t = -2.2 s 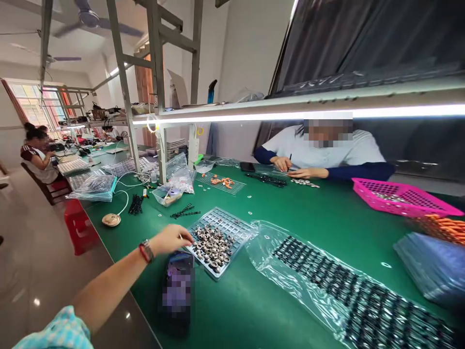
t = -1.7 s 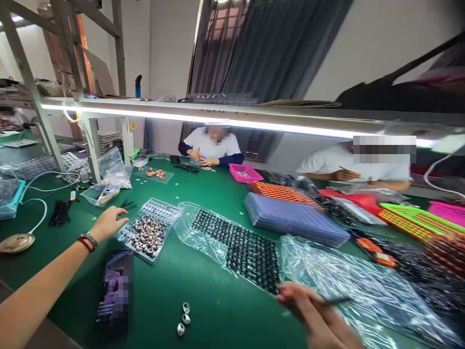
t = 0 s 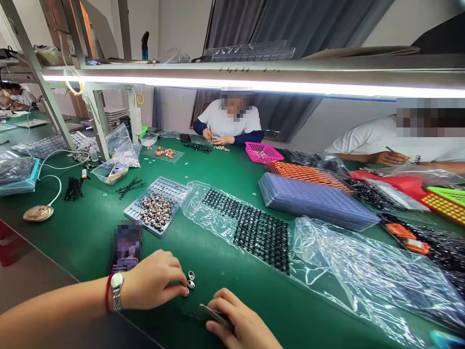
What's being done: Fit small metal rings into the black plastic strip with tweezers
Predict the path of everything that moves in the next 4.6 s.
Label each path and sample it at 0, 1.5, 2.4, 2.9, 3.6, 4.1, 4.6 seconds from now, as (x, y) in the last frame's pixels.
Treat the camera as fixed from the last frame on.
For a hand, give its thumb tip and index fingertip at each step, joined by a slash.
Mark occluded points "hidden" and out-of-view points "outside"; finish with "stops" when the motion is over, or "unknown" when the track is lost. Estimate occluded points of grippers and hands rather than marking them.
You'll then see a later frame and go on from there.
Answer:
metal tweezers: (216, 316) hidden (228, 264) (234, 308) (262, 317) (265, 308) (261, 309)
small white and black shell piece: (191, 275) (191, 275) (191, 275) hidden hidden (181, 319) hidden
left hand: (185, 293)/(184, 292) (158, 316)/(164, 315) (159, 313)/(167, 317) (186, 278)/(195, 277) (192, 275)/(195, 282) (179, 320)/(192, 326) (177, 317)/(186, 322)

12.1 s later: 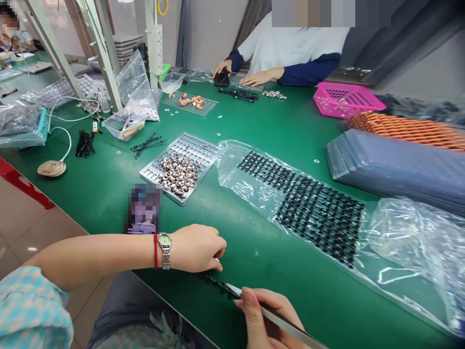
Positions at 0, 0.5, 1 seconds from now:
left hand: (219, 270)/(214, 262) (209, 252)/(216, 250) (213, 238)/(217, 240)

